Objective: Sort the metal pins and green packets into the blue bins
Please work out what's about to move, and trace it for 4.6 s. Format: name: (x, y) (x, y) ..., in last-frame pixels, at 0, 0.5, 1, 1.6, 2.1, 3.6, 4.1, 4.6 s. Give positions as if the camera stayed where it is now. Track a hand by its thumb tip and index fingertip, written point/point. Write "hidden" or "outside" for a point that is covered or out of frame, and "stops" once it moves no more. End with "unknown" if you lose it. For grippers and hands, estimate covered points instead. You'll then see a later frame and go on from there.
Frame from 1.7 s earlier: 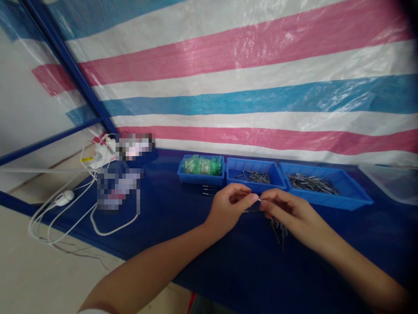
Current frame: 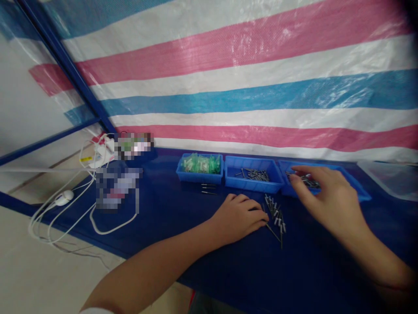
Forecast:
metal pin: hidden hidden hidden hidden hidden hidden (257, 209) (261, 198)
left hand: (266, 225)/(267, 222) (255, 204)/(262, 199) (256, 199)/(255, 188) (254, 194)/(253, 194) (254, 195)/(256, 194) (254, 217)/(257, 207) (256, 218)/(257, 208) (264, 213)/(261, 203)
right hand: (294, 179)/(294, 171) (269, 194)/(264, 190) (259, 198)/(258, 204) (254, 203)/(248, 205) (265, 200)/(264, 197) (264, 212)/(258, 213) (266, 212)/(259, 215) (262, 200)/(259, 202)

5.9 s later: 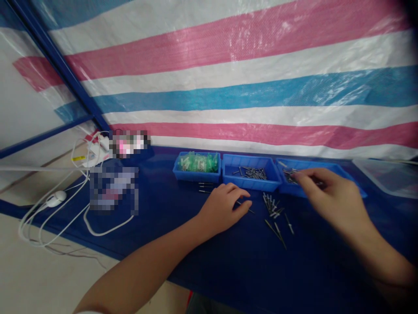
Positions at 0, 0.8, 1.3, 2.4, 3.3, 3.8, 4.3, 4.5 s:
metal pin: (245, 208) (254, 196) (254, 196) hidden hidden hidden hidden hidden
pile of metal pins: (274, 214) (274, 214) (274, 214) (274, 214) (263, 214) (251, 214) (253, 206) (254, 203)
small bunch of metal pins: (206, 188) (206, 188) (206, 188) hidden (212, 188) (221, 195) (239, 197) (242, 196)
left hand: (251, 204)/(250, 198) (254, 198)/(253, 200) (259, 203)/(257, 202) (234, 203)/(229, 187) (213, 198)/(213, 185) (218, 195)/(222, 196) (238, 199)/(237, 200) (240, 197)/(240, 198)
right hand: (296, 176)/(294, 180) (257, 199)/(255, 202) (259, 200)/(257, 199) (300, 174)/(300, 167) (257, 237)/(253, 203) (243, 215)/(236, 208) (244, 205)/(242, 204) (247, 202)/(244, 196)

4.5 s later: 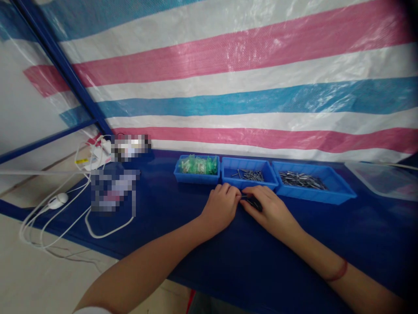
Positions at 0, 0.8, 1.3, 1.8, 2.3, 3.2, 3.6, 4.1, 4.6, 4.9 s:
pile of metal pins: (251, 202) (259, 208) stops
metal pin: hidden (250, 199) (275, 171) hidden hidden hidden hidden hidden hidden hidden
left hand: (239, 197)/(239, 199) (253, 205)/(252, 205) (257, 219)/(251, 195) (245, 211)/(245, 211) (245, 200)/(247, 201) (253, 204)/(250, 195) (246, 212)/(248, 206) (243, 208)/(242, 203) (240, 204)/(238, 205) (247, 199)/(249, 201)
right hand: (245, 202)/(243, 197) (255, 201)/(253, 201) (283, 181)/(282, 183) (291, 177)/(291, 176) (254, 203)/(252, 201) (260, 200)/(257, 201) (302, 172)/(304, 172) (261, 199)/(260, 201) (255, 205)/(253, 207) (255, 202)/(252, 198)

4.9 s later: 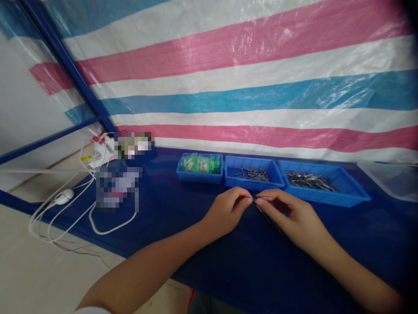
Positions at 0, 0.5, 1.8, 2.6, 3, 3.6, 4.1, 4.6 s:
left hand: (251, 200)/(252, 202) (251, 197)/(250, 194) (238, 213)/(237, 207) (258, 207)/(258, 208) (259, 208)/(257, 206) (268, 222)/(270, 214) (272, 220)/(273, 217) (268, 200)/(268, 200)
right hand: (259, 204)/(256, 199) (255, 206)/(252, 203) (309, 174)/(307, 169) (260, 207)/(257, 204) (262, 206)/(258, 203) (318, 170)/(322, 170) (288, 185)/(286, 184) (271, 199)/(266, 194)

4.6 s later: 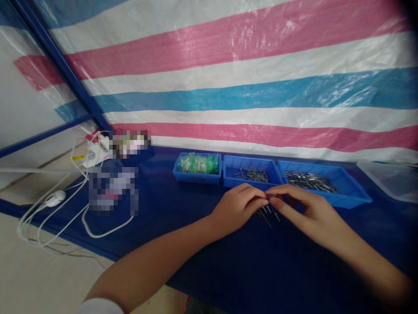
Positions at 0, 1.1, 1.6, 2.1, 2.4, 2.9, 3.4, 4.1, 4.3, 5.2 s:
metal pin: hidden hidden hidden hidden (257, 209) (258, 208) (266, 194) hidden hidden hidden
metal pin: hidden hidden (277, 212) (277, 212) (271, 238) (313, 266) (299, 243) (283, 239) (283, 238) (268, 200)
left hand: (269, 202)/(268, 202) (271, 201)/(265, 194) (262, 215)/(264, 212) (262, 211)/(259, 209) (264, 197)/(266, 198) (265, 197)/(265, 196) (264, 195)/(264, 192) (286, 243)/(287, 236) (283, 238)/(281, 235) (269, 199)/(269, 200)
right hand: (272, 201)/(266, 196) (276, 197)/(272, 198) (320, 173)/(322, 170) (282, 193)/(278, 193) (265, 207)/(260, 202) (263, 204)/(259, 204) (270, 198)/(269, 197) (337, 170)/(340, 172) (321, 174)/(323, 172) (265, 208)/(254, 206)

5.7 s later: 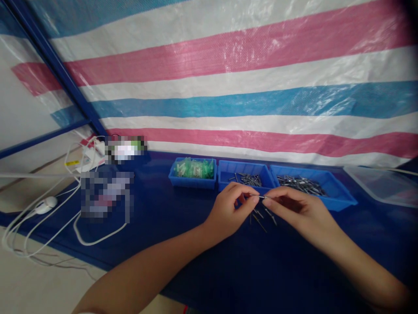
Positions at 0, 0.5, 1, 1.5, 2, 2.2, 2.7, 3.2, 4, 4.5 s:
metal pin: hidden hidden hidden (258, 199) (259, 202) (262, 201) (289, 173) hidden hidden hidden
metal pin: hidden hidden hidden hidden hidden hidden hidden (259, 210) (254, 203) (253, 199)
left hand: (257, 200)/(259, 197) (257, 221)/(259, 214) (253, 212)/(251, 213) (255, 204)/(258, 208) (264, 210)/(264, 208) (263, 209)/(262, 207) (260, 216)/(262, 203) (253, 211)/(256, 210) (252, 199)/(255, 202) (248, 191)/(252, 187)
right hand: (263, 204)/(262, 203) (325, 183)/(334, 186) (279, 196)/(280, 195) (263, 205)/(261, 202) (263, 207)/(261, 205) (265, 205)/(262, 204) (298, 183)/(296, 186) (300, 181)/(299, 184) (256, 214)/(257, 209) (258, 209)/(255, 207)

